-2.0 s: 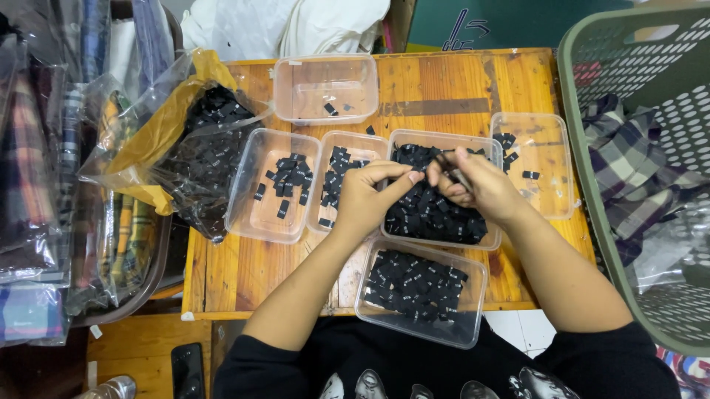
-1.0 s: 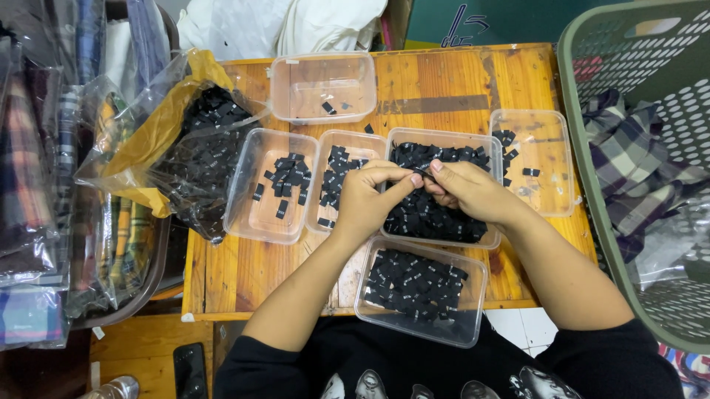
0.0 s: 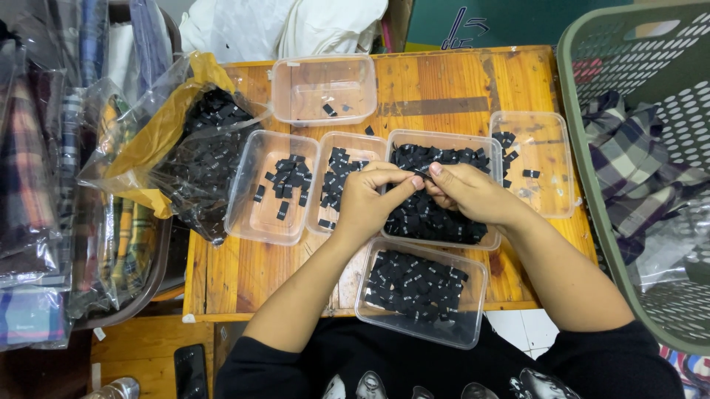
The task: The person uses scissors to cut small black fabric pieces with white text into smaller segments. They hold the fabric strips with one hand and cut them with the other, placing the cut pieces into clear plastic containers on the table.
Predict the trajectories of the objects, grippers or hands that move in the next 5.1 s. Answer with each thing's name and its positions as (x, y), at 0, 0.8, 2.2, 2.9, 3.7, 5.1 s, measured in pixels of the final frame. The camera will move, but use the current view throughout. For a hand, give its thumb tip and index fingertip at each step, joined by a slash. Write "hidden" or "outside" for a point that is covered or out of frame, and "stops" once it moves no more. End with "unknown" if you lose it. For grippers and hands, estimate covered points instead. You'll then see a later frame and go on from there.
black thread snips: (433, 178) (433, 180) (444, 176) (449, 172) (458, 161) (464, 156)
left hand: (421, 181)/(418, 172) (420, 183)/(417, 174) (423, 185)/(421, 171) (394, 162)/(402, 162) (409, 173)/(407, 171) (406, 171)/(407, 168)
right hand: (430, 159)/(444, 198) (428, 160)/(443, 197) (418, 199)/(420, 191) (423, 187)/(421, 185) (434, 167)/(431, 175) (431, 162)/(428, 160)

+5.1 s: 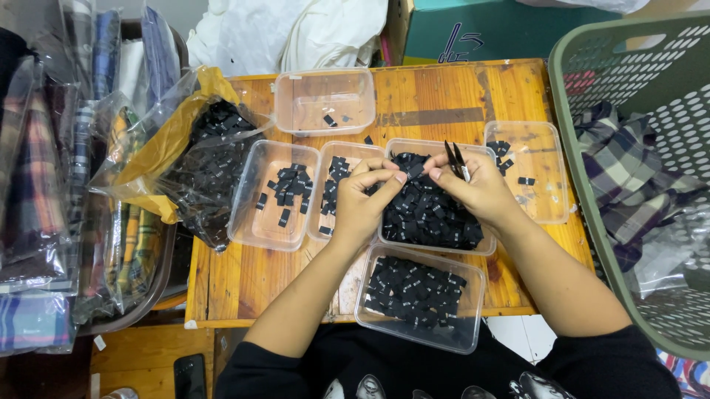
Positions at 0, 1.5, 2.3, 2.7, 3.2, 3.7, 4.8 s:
black thread snips: (458, 163) (446, 234) (436, 179) (442, 177) (451, 170) (462, 165) (455, 167)
small black fabric label: (415, 174) (425, 260) hidden hidden hidden hidden hidden
small black fabric label: hidden hidden hidden hidden (429, 172) (428, 187) (423, 180)
left hand: (403, 178)/(404, 175) (397, 172)/(399, 172) (400, 189)/(398, 174) (401, 191)/(399, 176) (403, 188)/(402, 175) (421, 195)/(416, 190) (413, 188)/(414, 185)
right hand: (427, 169)/(424, 167) (421, 263)/(423, 258) (439, 186)/(434, 176) (436, 183)/(425, 171) (435, 178)/(433, 171) (431, 183)/(435, 176) (429, 176)/(425, 170)

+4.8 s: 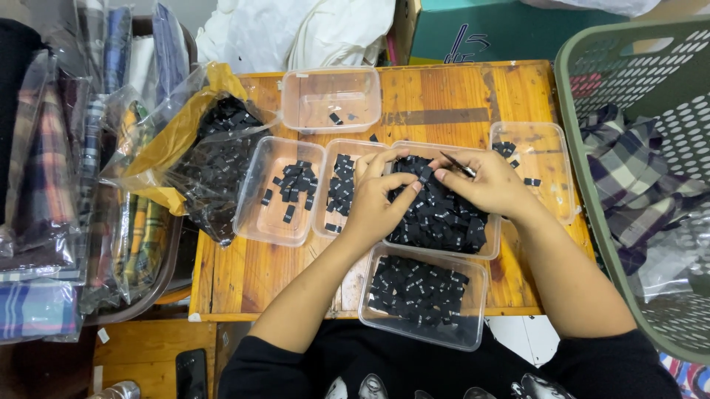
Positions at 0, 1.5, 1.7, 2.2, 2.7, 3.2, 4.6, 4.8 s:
black thread snips: (459, 165) (468, 168) (456, 171) (459, 158) (456, 163) (454, 163) (441, 177) (440, 177)
right hand: (434, 173)/(430, 167) (439, 170)/(438, 164) (430, 186)/(430, 180) (431, 158)/(429, 168) (423, 172)/(424, 173) (423, 169)/(423, 168) (439, 160)/(439, 193) (438, 160)/(442, 194)

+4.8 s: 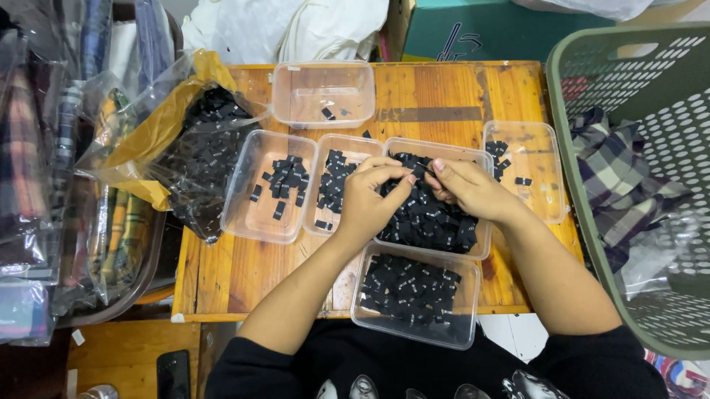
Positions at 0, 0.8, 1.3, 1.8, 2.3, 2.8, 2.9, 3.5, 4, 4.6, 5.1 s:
black thread snips: (436, 175) (435, 172) (432, 174) (432, 175) (445, 164) (453, 158) stops
right hand: (434, 158)/(438, 192) (437, 154)/(441, 190) (433, 158)/(438, 192) (432, 159)/(439, 194) (444, 151)/(431, 177) (428, 166)/(428, 165) (431, 164)/(431, 164) (423, 172)/(426, 170) (428, 182)/(430, 169) (426, 179)/(428, 174) (427, 175)/(428, 170)

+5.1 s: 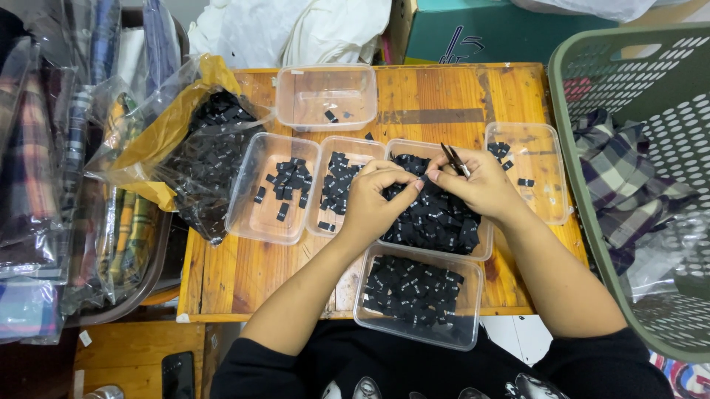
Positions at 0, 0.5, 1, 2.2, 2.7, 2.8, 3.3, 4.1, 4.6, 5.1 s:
black thread snips: (456, 162) (456, 166) (433, 178) (433, 176) (432, 175) (432, 175) (433, 175) (453, 160) (454, 159) (448, 164)
small black fabric label: (425, 177) (420, 176) (418, 175) (420, 175) (420, 175) (420, 175) (422, 177) (420, 177) (408, 178) hidden
left hand: (416, 186)/(417, 184) (415, 181)/(414, 180) (414, 179)/(415, 178) (414, 181)/(415, 178) (413, 181)/(415, 179) (414, 181)/(415, 179) (415, 182)/(416, 180) (413, 185)/(414, 181) (404, 180)/(405, 178) (287, 174)/(283, 177)
right hand: (428, 175)/(430, 171) (456, 145)/(434, 172) (432, 162)/(436, 198) (432, 162)/(442, 197) (432, 162)/(443, 197) (433, 161)/(442, 197) (431, 162)/(442, 197) (425, 171)/(427, 163) (427, 163)/(425, 159) (426, 175)/(431, 172)

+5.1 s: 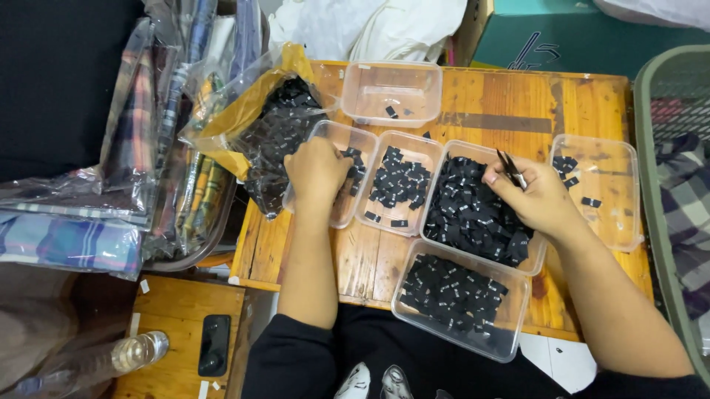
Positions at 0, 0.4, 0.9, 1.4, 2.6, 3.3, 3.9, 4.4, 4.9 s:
black thread snips: (511, 171) (479, 203) (511, 176) (516, 174) (513, 176) (516, 179) (514, 176) (504, 184) (489, 184)
left hand: (345, 162)/(341, 165) (431, 167)/(431, 159) (471, 199)/(467, 195) (468, 191)/(466, 191) (475, 193)/(481, 177) (471, 191)/(481, 189) (481, 194)/(481, 190) (477, 184)/(477, 184) (473, 185)/(475, 185)
right hand: (486, 179)/(491, 176) (471, 208)/(470, 194) (479, 183)/(479, 177) (484, 181)/(483, 176) (484, 189)/(486, 184) (485, 180)/(478, 172) (484, 183)/(483, 180) (512, 163)/(484, 194) (490, 169)/(495, 209)

